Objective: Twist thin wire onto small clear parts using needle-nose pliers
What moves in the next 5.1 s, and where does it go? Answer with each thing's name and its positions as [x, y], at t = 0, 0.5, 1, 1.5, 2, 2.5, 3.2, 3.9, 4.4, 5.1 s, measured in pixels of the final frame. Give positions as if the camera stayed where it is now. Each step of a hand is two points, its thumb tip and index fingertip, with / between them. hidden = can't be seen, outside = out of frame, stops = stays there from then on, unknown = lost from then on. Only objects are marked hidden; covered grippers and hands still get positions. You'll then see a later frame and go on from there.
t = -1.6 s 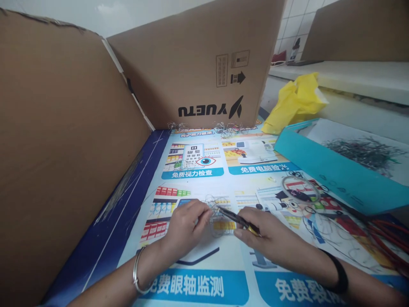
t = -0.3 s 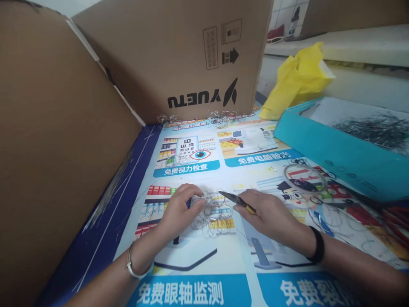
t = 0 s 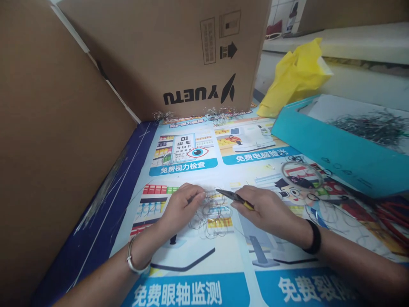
yellow-handled needle-nose pliers: [236, 198] [235, 200] [234, 201] [235, 201] [234, 202] [234, 203] [229, 205] stops
bunch of thin wire loops with clear parts: [208, 217] [208, 224] [208, 225] [208, 225] [207, 226] [208, 227] [203, 232] [203, 236] stops
left hand: [203, 194]/[207, 199] [202, 197]/[209, 200] [202, 197]/[208, 201] [202, 197]/[206, 203] [201, 197]/[205, 204] [202, 197]/[207, 201] [201, 201]/[201, 211] [201, 201]/[199, 213] [201, 201]/[197, 213] [200, 205]/[198, 214]
right hand: [235, 202]/[242, 206] [234, 204]/[239, 206] [234, 206]/[238, 207] [235, 207]/[239, 207] [235, 208]/[238, 207] [234, 208]/[237, 206] [228, 210]/[232, 210] [228, 212]/[229, 211] stops

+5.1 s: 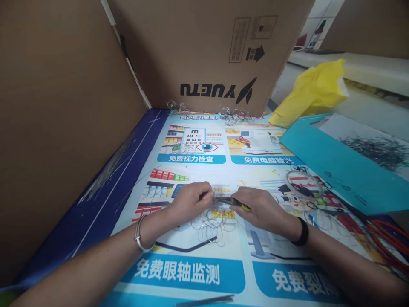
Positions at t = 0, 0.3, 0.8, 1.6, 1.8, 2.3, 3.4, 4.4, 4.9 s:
right hand: [232, 205]/[233, 204] [232, 206]/[233, 204] [233, 206]/[233, 204] [233, 206]/[233, 204] [234, 207]/[232, 205] [236, 210]/[235, 208] [237, 212]/[235, 210] [236, 211]/[237, 211] [237, 211]/[235, 208]

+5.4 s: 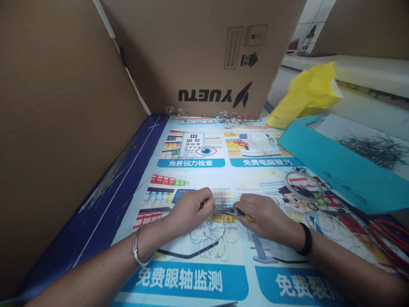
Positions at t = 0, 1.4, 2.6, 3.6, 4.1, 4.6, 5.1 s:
right hand: [238, 214]/[236, 212] [238, 213]/[236, 212] [239, 212]/[239, 213] [237, 209]/[238, 208] [237, 209]/[237, 207] [241, 211]/[238, 207] [249, 212]/[242, 208]

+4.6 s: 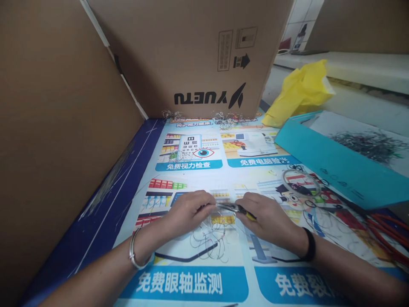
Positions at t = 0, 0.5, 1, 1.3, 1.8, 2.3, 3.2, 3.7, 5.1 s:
yellow-handled needle-nose pliers: [238, 208] [239, 213] [236, 214] [235, 215] [231, 217] [228, 223] [232, 218] [230, 220] [228, 223]
bunch of thin wire loops with clear parts: [209, 236] [210, 236] [210, 237] [211, 237] [214, 238] [214, 242] stops
right hand: [239, 211]/[236, 208] [247, 213]/[240, 209] [245, 210]/[241, 207] [246, 212]/[241, 211] [247, 219]/[240, 218] [243, 223]/[237, 223] [249, 220]/[241, 217] [245, 221]/[239, 220] [245, 225]/[241, 228]

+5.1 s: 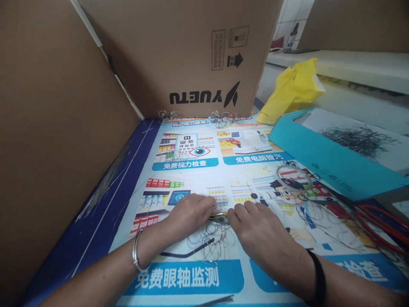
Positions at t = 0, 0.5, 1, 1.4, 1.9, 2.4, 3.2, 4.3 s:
yellow-handled needle-nose pliers: [224, 218] [230, 214] stops
right hand: [240, 220]/[237, 223] [247, 216]/[240, 215] [246, 216]/[243, 217] [244, 214]/[240, 214] [244, 215]/[241, 215] [248, 217]/[243, 217] [247, 216]/[242, 216] [244, 213]/[238, 213]

